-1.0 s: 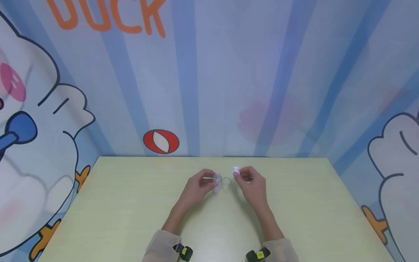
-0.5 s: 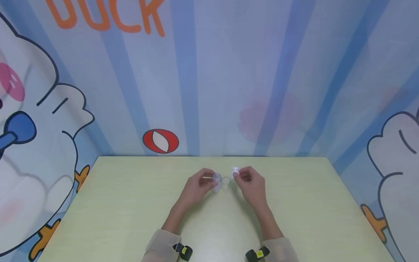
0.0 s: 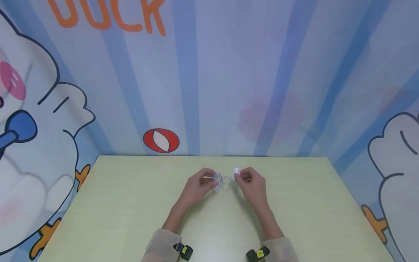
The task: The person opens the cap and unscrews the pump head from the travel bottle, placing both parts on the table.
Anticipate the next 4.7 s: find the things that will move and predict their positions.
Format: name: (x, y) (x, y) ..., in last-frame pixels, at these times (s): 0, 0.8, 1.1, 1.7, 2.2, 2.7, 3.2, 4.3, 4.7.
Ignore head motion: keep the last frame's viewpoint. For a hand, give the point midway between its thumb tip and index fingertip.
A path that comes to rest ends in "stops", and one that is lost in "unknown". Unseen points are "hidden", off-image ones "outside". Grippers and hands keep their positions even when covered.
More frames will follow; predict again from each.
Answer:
white pump head: (236, 172) (236, 174) (236, 176) (235, 178) (235, 180) (235, 181) stops
right hand: (235, 171) (234, 174) (234, 175) (234, 177) stops

